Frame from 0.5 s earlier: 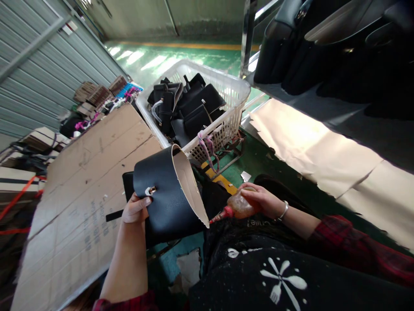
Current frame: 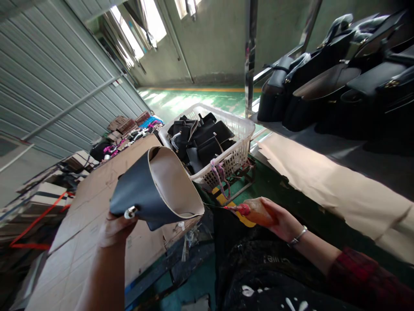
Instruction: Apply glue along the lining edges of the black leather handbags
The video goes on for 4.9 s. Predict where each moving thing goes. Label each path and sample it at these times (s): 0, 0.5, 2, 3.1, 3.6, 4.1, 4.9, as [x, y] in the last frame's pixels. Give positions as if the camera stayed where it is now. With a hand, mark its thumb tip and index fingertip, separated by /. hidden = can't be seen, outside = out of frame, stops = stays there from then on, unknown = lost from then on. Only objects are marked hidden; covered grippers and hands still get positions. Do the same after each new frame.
black leather handbag with beige lining: [155, 190] hidden [170, 210] [171, 209] [171, 209] [169, 211] [167, 213]
glue squeeze bottle with red nozzle: [256, 212] [249, 210] [235, 203] [238, 205] [239, 204] [237, 201] [242, 210]
right hand: [259, 198]/[252, 201] [251, 196]/[250, 200] [235, 191]/[237, 193] [239, 192]/[241, 195] [238, 193]/[240, 195] [238, 190]/[240, 192] [243, 198]/[244, 199]

